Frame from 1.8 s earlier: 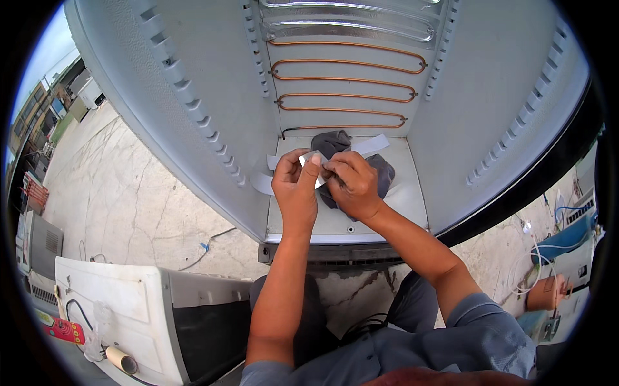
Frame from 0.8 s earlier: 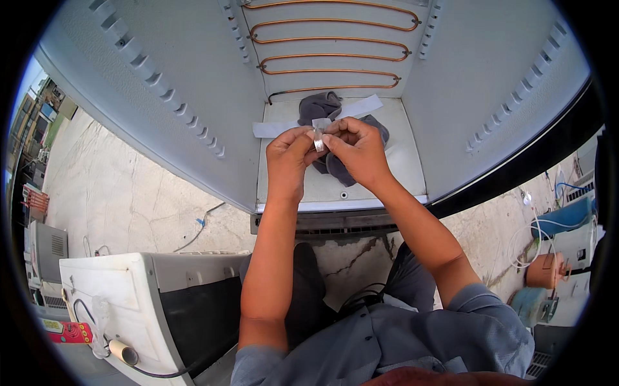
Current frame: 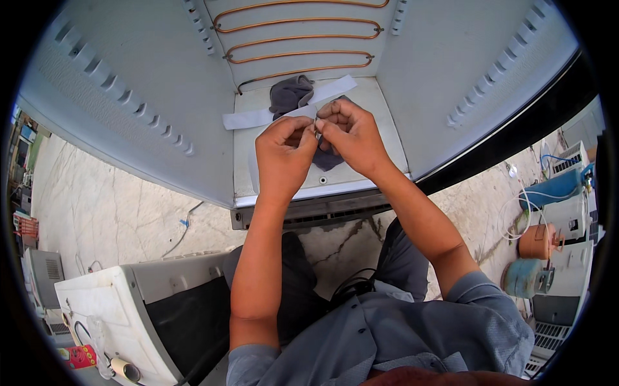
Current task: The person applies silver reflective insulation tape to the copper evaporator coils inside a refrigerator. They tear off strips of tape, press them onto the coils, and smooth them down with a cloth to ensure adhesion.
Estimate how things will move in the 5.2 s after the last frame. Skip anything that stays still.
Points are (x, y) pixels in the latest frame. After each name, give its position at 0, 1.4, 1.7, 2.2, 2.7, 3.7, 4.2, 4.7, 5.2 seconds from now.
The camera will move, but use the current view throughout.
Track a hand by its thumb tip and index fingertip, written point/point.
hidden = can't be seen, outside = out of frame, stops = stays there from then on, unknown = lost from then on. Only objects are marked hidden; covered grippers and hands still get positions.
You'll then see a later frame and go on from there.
silver foil tape strip: (311, 118) (304, 175) (302, 165) (327, 134) (334, 197) (339, 187) stops
left hand: (314, 128)/(313, 124) (286, 127)/(287, 124) (292, 115)/(298, 110) (321, 140)/(324, 102) (328, 132)/(327, 123) (329, 137)/(332, 130) stops
right hand: (318, 124)/(317, 122) (331, 227)/(336, 194) (341, 182)/(347, 168) (331, 122)/(335, 125) (336, 127)/(330, 129) (343, 132)/(339, 137) stops

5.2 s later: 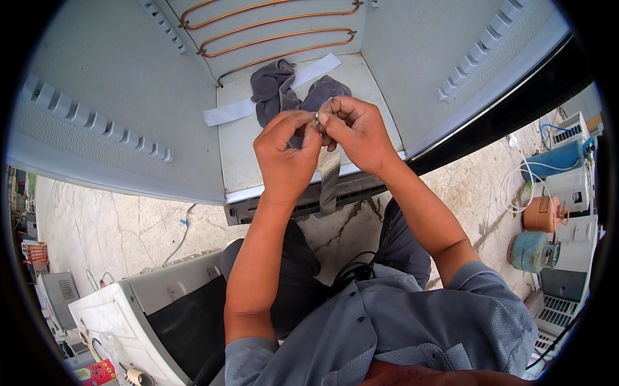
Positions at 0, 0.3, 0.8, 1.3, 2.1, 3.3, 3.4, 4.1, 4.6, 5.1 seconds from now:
silver foil tape strip: (330, 174) (335, 173) (338, 172) (339, 171) (341, 171) stops
left hand: (312, 124)/(312, 118) (314, 122)/(313, 119) (317, 123)/(317, 120) (316, 123)/(318, 121) (319, 125)/(321, 124) stops
right hand: (322, 117)/(320, 122) (321, 122)/(325, 122) (323, 121)/(327, 121) (322, 120)/(324, 125) (327, 125)/(325, 127) (329, 129)/(327, 130) (328, 129)/(326, 131) (327, 129)/(327, 130) (330, 133)/(330, 131) (332, 132)/(330, 131)

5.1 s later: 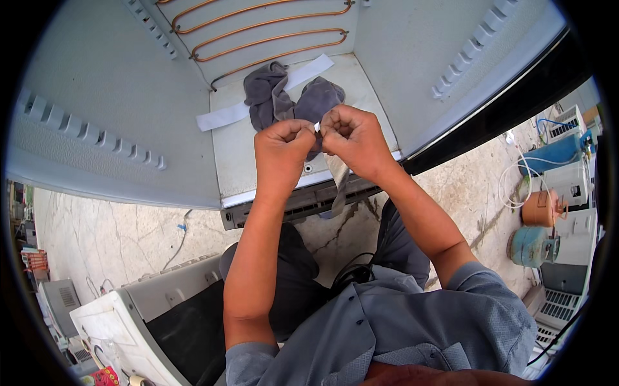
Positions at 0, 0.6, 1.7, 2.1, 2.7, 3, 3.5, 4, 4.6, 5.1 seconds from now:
silver foil tape strip: (339, 175) (323, 156) (486, 152) (525, 155) (429, 194) (404, 206) (333, 127) (271, 107) (260, 28) outside
white tape backing paper: hidden (293, 119) (276, 138) (262, 152) (238, 151) stops
left hand: (310, 128)/(314, 128) (269, 122)/(275, 122) (221, 147)/(223, 145) (210, 145)/(212, 145) (429, 199)/(431, 126) (381, 149)/(384, 131) (354, 24)/(330, 1) (126, 41)/(133, 41) (161, 56)/(166, 50) (176, 9)/(178, 10)
right hand: (324, 134)/(323, 133) (357, 121)/(357, 128) (594, 209)/(595, 199) unknown

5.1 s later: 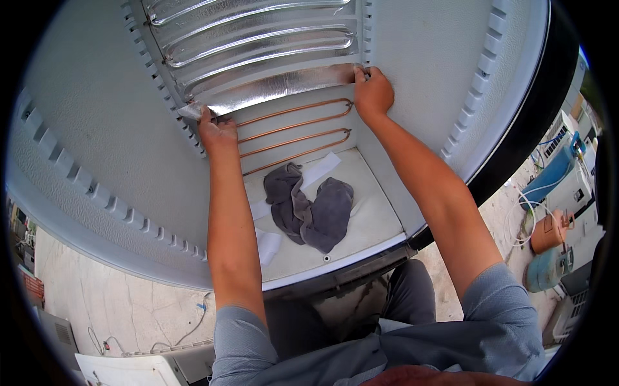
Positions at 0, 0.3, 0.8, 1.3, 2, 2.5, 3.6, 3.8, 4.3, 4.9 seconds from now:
silver foil tape strip: (280, 87) (274, 80) (273, 81) (270, 82) (271, 83) (269, 83) (269, 82) (270, 82) (265, 84) (263, 85)
left hand: (202, 107)/(203, 107) (200, 102)/(202, 104) (197, 102)/(204, 104) (197, 103)/(204, 103) (192, 106)/(206, 104) (189, 106)/(205, 104) (192, 105)/(206, 106) (194, 105)/(204, 107) (202, 105)/(207, 106) (199, 108)/(207, 112)
right hand: (357, 70)/(364, 76) (351, 65)/(360, 72) (348, 65)/(358, 72) (349, 64)/(358, 71) (350, 64)/(360, 70) (350, 64)/(357, 71) (354, 65)/(362, 71) (356, 84)/(361, 91) (316, 80)/(316, 68) (304, 83)/(300, 72)

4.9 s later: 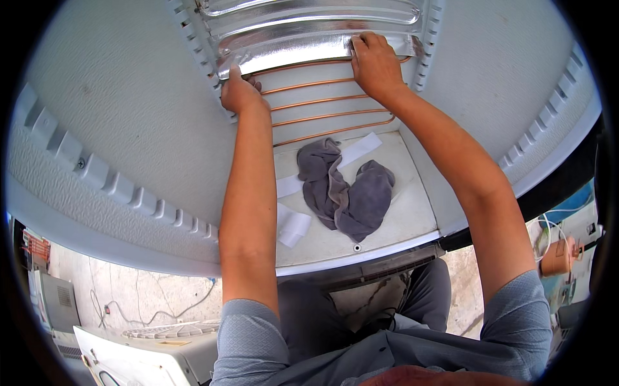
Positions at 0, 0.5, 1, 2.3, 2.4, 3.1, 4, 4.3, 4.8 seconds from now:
silver foil tape strip: (311, 49) (308, 50) (316, 48) (297, 54) (298, 54) (313, 50) (311, 49) (321, 46) (325, 48)
left hand: (233, 68)/(241, 73) (227, 69)/(234, 72) (241, 76)/(248, 77) (226, 64)/(232, 63) (226, 65)/(232, 62) (225, 65)/(229, 67) (223, 67)/(227, 67) (225, 66)/(232, 68) (228, 68)/(234, 67)
right hand: (359, 54)/(355, 41) (319, 61)/(311, 45) (282, 68)/(271, 50) (300, 45)/(304, 36) (300, 44)/(305, 36) (332, 47)/(334, 43) (349, 48)/(350, 38) (275, 64)/(270, 53) (291, 59)/(285, 47)

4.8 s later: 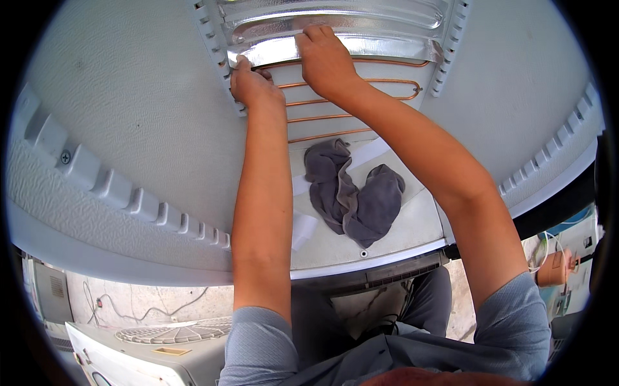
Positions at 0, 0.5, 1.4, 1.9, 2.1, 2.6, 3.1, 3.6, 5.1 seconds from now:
silver foil tape strip: (343, 45) (334, 45) (339, 44) (350, 44) (345, 41) (339, 42) (358, 44) (358, 43) (333, 42)
left hand: (239, 59)/(246, 58) (235, 66)/(245, 62) (264, 84)/(261, 66) (252, 72)/(242, 51) (268, 65)/(272, 45) (281, 57)/(292, 40) (324, 49)/(336, 38) (353, 40)/(355, 38) (279, 43)/(277, 42)
right hand: (308, 54)/(302, 41) (283, 61)/(276, 50) (290, 55)/(286, 47) (313, 52)/(306, 42) (309, 53)/(302, 44) (385, 54)/(380, 40) (414, 63)/(422, 45) (374, 47)/(369, 39) (388, 49)/(384, 45)

